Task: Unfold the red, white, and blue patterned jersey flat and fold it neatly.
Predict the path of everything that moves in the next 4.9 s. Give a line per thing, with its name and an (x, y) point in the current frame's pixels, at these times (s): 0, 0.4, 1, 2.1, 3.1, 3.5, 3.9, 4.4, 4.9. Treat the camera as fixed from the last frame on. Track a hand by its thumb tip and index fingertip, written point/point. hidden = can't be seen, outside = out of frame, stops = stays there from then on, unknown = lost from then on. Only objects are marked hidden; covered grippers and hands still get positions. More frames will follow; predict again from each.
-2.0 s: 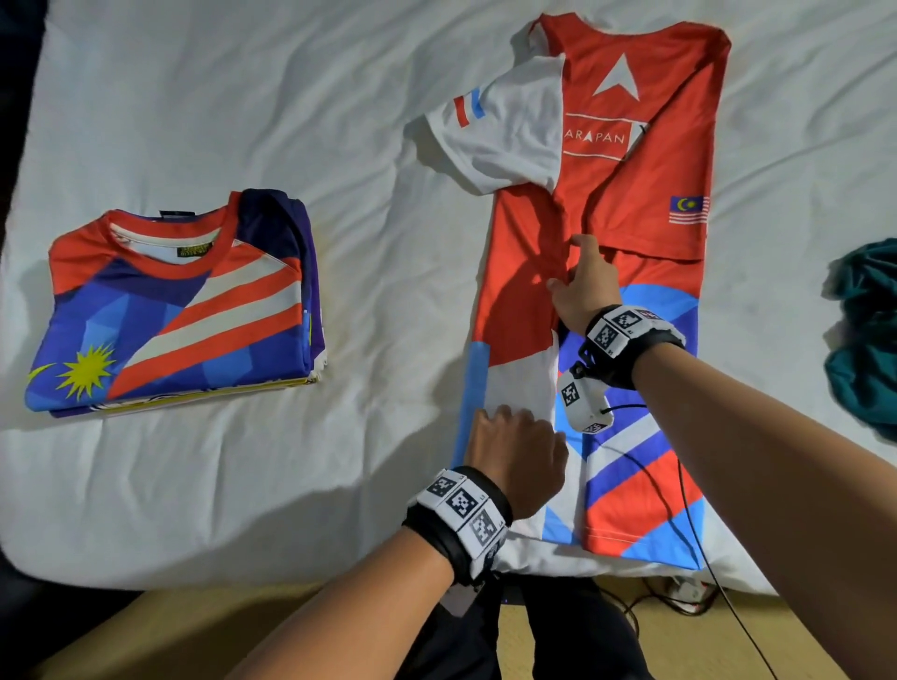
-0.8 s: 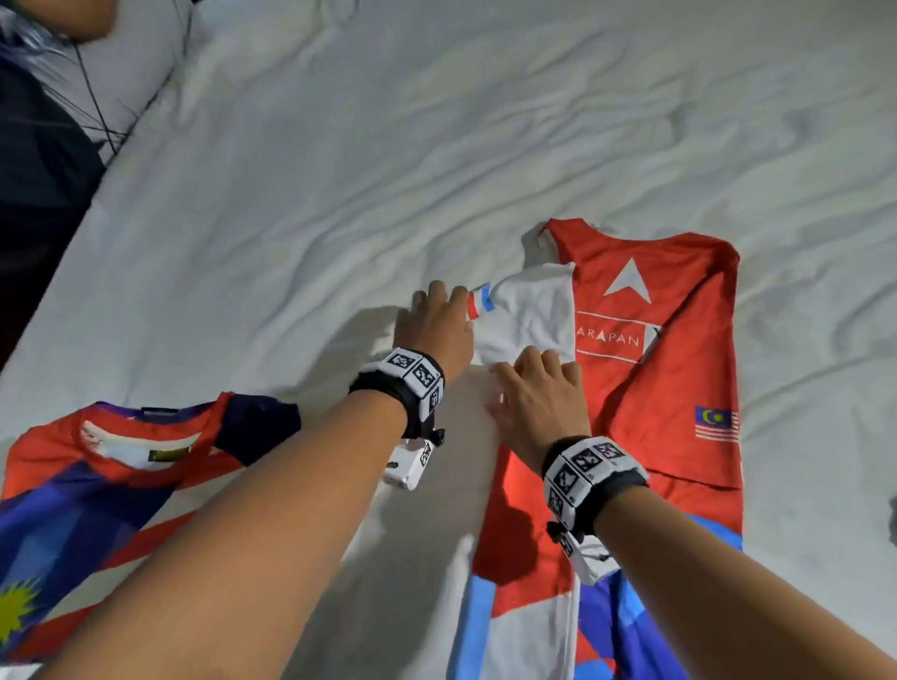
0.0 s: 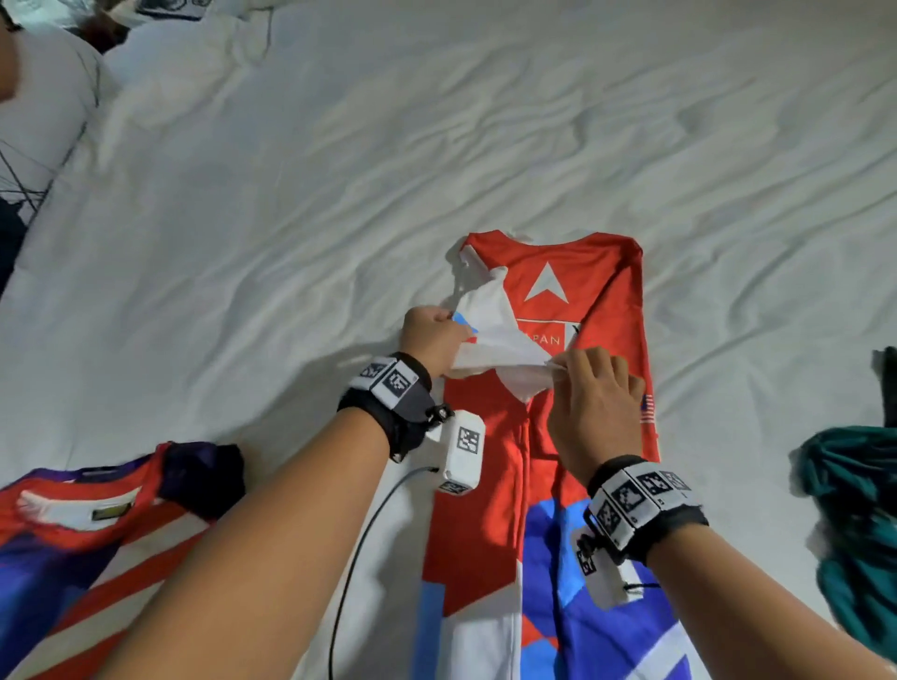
red, white and blue jersey: (549, 470) (549, 462) (547, 442) (545, 442) (552, 503) (554, 504) (560, 479) (550, 402) (552, 381)
left hand: (469, 334)/(467, 332) (475, 380)/(468, 396) (465, 349)/(453, 370) (478, 418)/(482, 367) outside outside (476, 587)/(482, 555) (468, 383)/(483, 366) (530, 427)/(521, 379)
right hand: (563, 378)/(558, 371) (564, 447)/(575, 450) (515, 415)/(548, 377) (513, 418)/(545, 381) outside outside (692, 664)/(674, 626) (666, 423)/(644, 383) (554, 432)/(561, 387)

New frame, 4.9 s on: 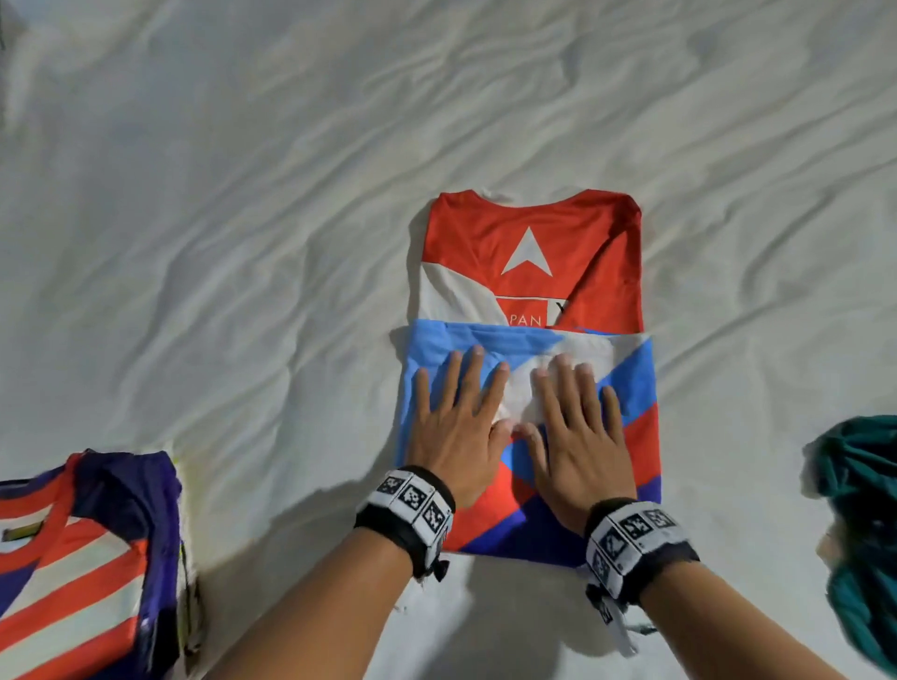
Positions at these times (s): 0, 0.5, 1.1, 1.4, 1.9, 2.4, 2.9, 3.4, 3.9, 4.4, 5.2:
red, white and blue jersey: (531, 372) (531, 372) (531, 372) (531, 372) (529, 375) (526, 492) (526, 456) (525, 407) stops
left hand: (505, 421)/(496, 365) (508, 455)/(491, 403) (427, 468)/(413, 419) (421, 483)/(408, 428) (399, 551)/(415, 511) (397, 644)/(395, 668) (401, 426)/(400, 434) (411, 310)/(409, 320) (511, 401)/(501, 347) (451, 390)/(416, 344) (460, 436)/(446, 389)
right hand: (531, 427)/(542, 374) (529, 454)/(547, 400) (590, 487)/(610, 435) (619, 505)/(631, 446) (632, 573)/(628, 532) outside/(619, 644) (657, 441)/(651, 430) (643, 320)/(633, 316) (530, 400)/(535, 350) (594, 399)/(621, 355) (597, 440)/(610, 392)

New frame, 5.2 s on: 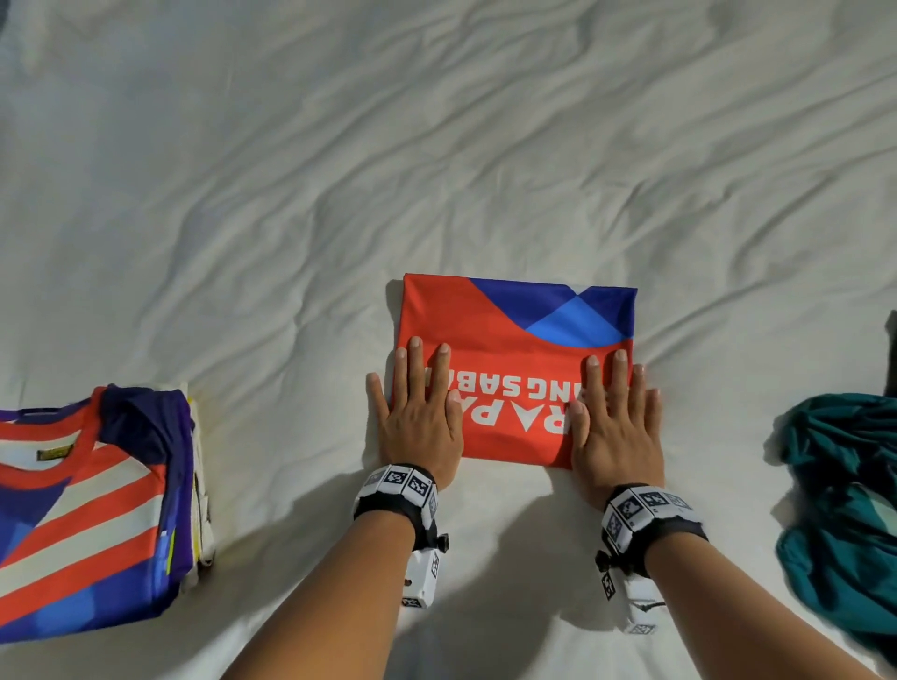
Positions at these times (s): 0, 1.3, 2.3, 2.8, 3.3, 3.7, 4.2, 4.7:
red, white and blue jersey: (516, 370) (681, 350) (469, 460) stops
left hand: (451, 392)/(441, 349) (731, 304)/(729, 321) (367, 501)/(345, 506) (430, 488)/(404, 429) (393, 420)/(345, 377) (443, 468)/(400, 424) (427, 422)/(386, 372) (381, 465)/(352, 421)
right hand: (580, 402)/(596, 359) (722, 401)/(749, 378) (437, 539)/(437, 492) (487, 500)/(517, 441) (533, 424)/(581, 376) (491, 477)/(520, 422) (499, 442)/(532, 386) (552, 462)/(557, 424)

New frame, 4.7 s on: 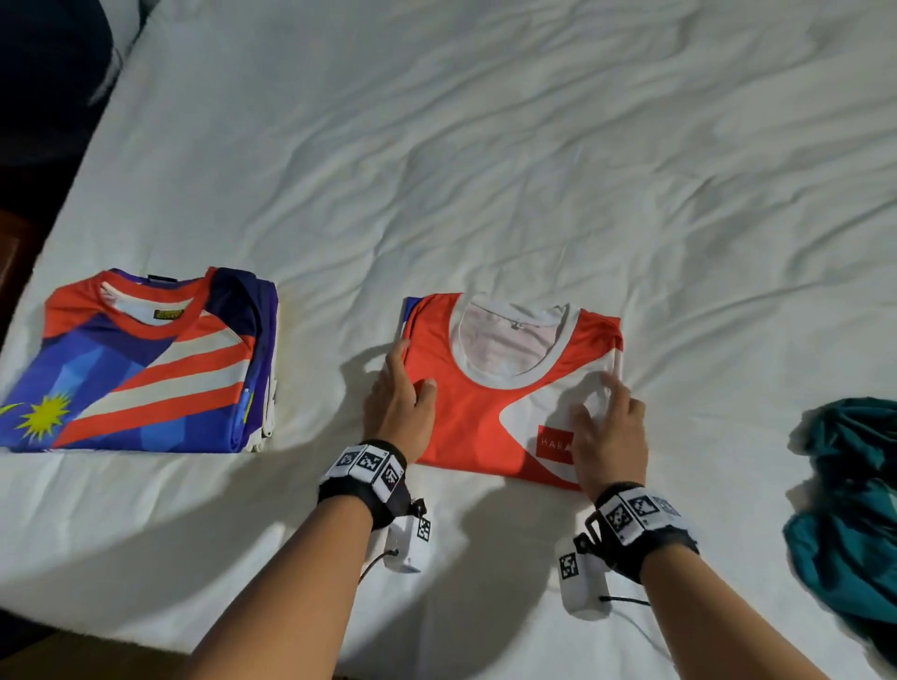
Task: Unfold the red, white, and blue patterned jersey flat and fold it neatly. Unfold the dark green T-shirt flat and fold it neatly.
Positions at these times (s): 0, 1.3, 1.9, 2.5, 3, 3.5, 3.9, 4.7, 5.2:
red, white and blue jersey: (507, 391) (131, 350) (132, 363) (154, 359) stops
dark green T-shirt with black sleeves: (849, 519) (849, 519) (849, 519) (849, 519) (849, 519) (849, 519) (849, 519) (862, 493) outside
left hand: (430, 380)/(411, 340) (30, 393)/(18, 360) (13, 403)/outside (66, 328)/(46, 295) (45, 376)/(37, 343) (137, 371)/(192, 336) (768, 521)/(720, 415) outside outside
right hand: (582, 410)/(594, 378) (187, 386)/(235, 336) (186, 398)/(242, 358) (133, 384)/(205, 335) (158, 390)/(214, 345) (234, 420)/(298, 391) (833, 556)/(819, 515) outside outside

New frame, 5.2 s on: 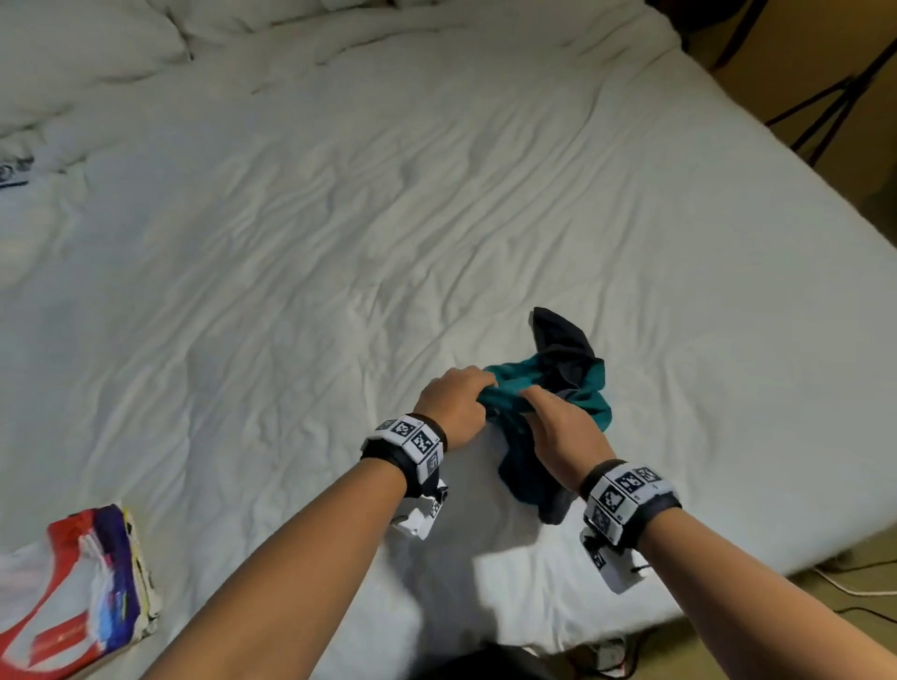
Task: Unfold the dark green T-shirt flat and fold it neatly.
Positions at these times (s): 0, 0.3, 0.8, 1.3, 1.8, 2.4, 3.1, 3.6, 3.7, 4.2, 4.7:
dark green T-shirt with black sleeves: (547, 407) (464, 410) (295, 514) (133, 501) (155, 443) (236, 523) (267, 568) (232, 550) (233, 561) (240, 517) (253, 552)
left hand: (472, 405)/(497, 394) (333, 408)/(351, 399) (134, 446)/(144, 437) outside outside (36, 471)/(32, 492) (185, 554)/(207, 509) (41, 538)/(80, 556) (54, 545)/(158, 545) (46, 478)/(57, 491) (99, 582)/(186, 467)
right hand: (520, 409)/(516, 406) (447, 426)/(448, 407) (201, 484)/(208, 450) (155, 561)/(200, 524) (222, 478)/(230, 488) (246, 540)/(270, 555) (181, 558)/(166, 573) (221, 515)/(228, 527) (164, 537)/(166, 557) (248, 572)/(304, 553) (145, 515)/(171, 533)

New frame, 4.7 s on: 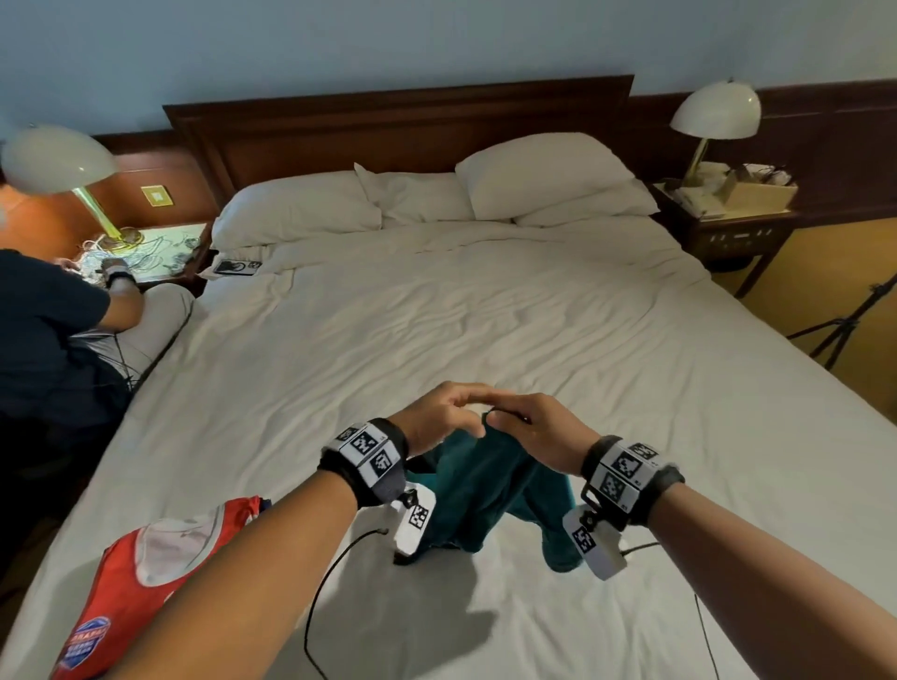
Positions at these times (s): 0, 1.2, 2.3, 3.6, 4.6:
dark green T-shirt with black sleeves: (488, 488) (474, 438) (491, 281) (498, 495) (491, 511)
left hand: (481, 433)/(513, 396) (416, 358)/(414, 369) (426, 211)/(407, 212) (396, 600)/(380, 605) (348, 582)/(337, 600)
right hand: (490, 415)/(492, 432) (546, 387)/(578, 415) (561, 210)/(586, 226) (607, 585)/(631, 579) (621, 582)/(634, 596)

